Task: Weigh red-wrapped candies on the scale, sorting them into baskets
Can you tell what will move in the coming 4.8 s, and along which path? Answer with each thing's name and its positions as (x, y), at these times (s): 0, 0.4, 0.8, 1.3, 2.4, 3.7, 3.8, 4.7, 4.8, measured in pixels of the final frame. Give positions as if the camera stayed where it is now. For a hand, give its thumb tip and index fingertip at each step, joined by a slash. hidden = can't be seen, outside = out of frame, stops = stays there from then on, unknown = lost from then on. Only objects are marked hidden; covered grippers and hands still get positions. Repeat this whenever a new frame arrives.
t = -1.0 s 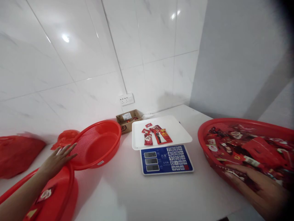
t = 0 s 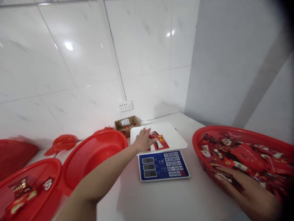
large red, yellow and white candy packet: (160, 142) (163, 139) (158, 131) (134, 127) (105, 155) stops
long dark red candy packet: (223, 175) (225, 176) (194, 147) (157, 134) (161, 146) (135, 145) (129, 149) hidden hidden
small red and white candy: (147, 146) (147, 146) (147, 146) (147, 146) (147, 146) (113, 143) (112, 151) hidden hidden
small pinkish red candy: (148, 132) (148, 132) (148, 132) (148, 132) (148, 132) (148, 132) (148, 132) (138, 140) (136, 141)
left hand: (156, 140)/(150, 129) (161, 135)/(158, 132) (159, 128)/(156, 126) (131, 125)/(130, 124) (150, 137)/(148, 132) (115, 140)/(114, 138) (111, 142)/(110, 138) (116, 153)/(115, 143) (121, 152)/(121, 144)
right hand: (218, 177)/(215, 170) (217, 179)/(216, 170) (192, 149)/(191, 146) (154, 126)/(153, 133) (153, 141)/(155, 139) (127, 137)/(130, 138) (121, 139)/(122, 139) (147, 136)/(145, 137) (147, 136)/(143, 136)

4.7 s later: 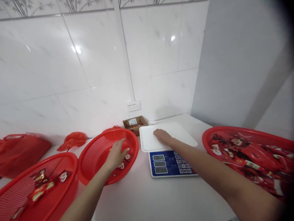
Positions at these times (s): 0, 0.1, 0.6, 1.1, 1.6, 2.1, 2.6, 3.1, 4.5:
small pinkish red candy: (149, 137) (148, 138) (142, 142) hidden hidden hidden hidden hidden hidden
small orange-red candy: hidden hidden hidden hidden hidden hidden hidden (215, 134) (158, 136)
left hand: (128, 148)/(127, 140) (134, 147)/(133, 140) (140, 139)/(144, 141) (132, 138)/(133, 139) (172, 151)/(172, 145) (246, 187)/(241, 162) (240, 191)/(244, 164) (217, 144)/(204, 133) (175, 145)/(172, 139)
right hand: (156, 135)/(154, 136) (156, 134)/(152, 135) (146, 155)/(135, 156) (170, 153)/(157, 148) (229, 160)/(215, 145) unknown

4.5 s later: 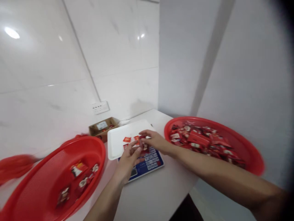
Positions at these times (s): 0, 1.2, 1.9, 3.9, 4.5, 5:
dark red candy packet with white print: (142, 146) (137, 147) (139, 150) (150, 172) (149, 172) (145, 177)
medium red candy packet: hidden hidden hidden hidden (189, 131) (147, 137)
left hand: (140, 147)/(139, 141) (136, 145)/(137, 140) (139, 149)/(138, 145) (153, 171)/(146, 163) (151, 171)/(147, 164) (145, 177)/(144, 170)
right hand: (143, 139)/(140, 134) (189, 128)/(185, 125) (186, 126)/(187, 125) (191, 140)/(184, 135) (191, 134)/(187, 132) (148, 134)/(146, 130)

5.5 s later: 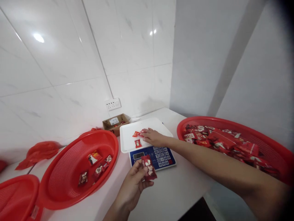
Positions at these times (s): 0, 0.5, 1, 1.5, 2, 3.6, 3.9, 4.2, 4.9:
dark red candy packet with white print: (148, 168) (143, 169) (150, 172) (140, 179) (144, 179) hidden hidden hidden hidden
red candy packet with yellow print: hidden hidden (197, 118) (142, 140) (145, 136) stops
left hand: (148, 165)/(148, 160) (145, 167)/(141, 162) (150, 168)/(146, 165) (139, 173)/(137, 170) (144, 178)/(145, 171) (166, 194)/(165, 188) (169, 198)/(167, 191) (159, 198)/(158, 191) (153, 199)/(153, 191)
right hand: (143, 139)/(138, 135) (218, 133)/(214, 123) (201, 121)/(196, 120) (149, 143)/(143, 140) (157, 150)/(150, 141) (201, 131)/(200, 134) (159, 133)/(159, 135) (157, 138)/(152, 134) (184, 156)/(181, 145)

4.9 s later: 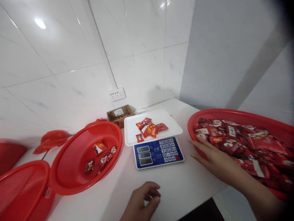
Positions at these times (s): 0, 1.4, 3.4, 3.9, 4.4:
red plastic basket: (22, 192) (22, 192) hidden (65, 158) (79, 167)
red plastic basket: (87, 157) hidden outside stops

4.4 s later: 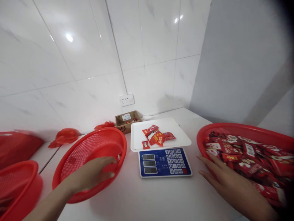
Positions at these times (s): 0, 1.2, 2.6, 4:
left hand: (111, 172)/(115, 166) (141, 144)/(140, 133) (126, 136)/(127, 131) (126, 137)/(127, 134)

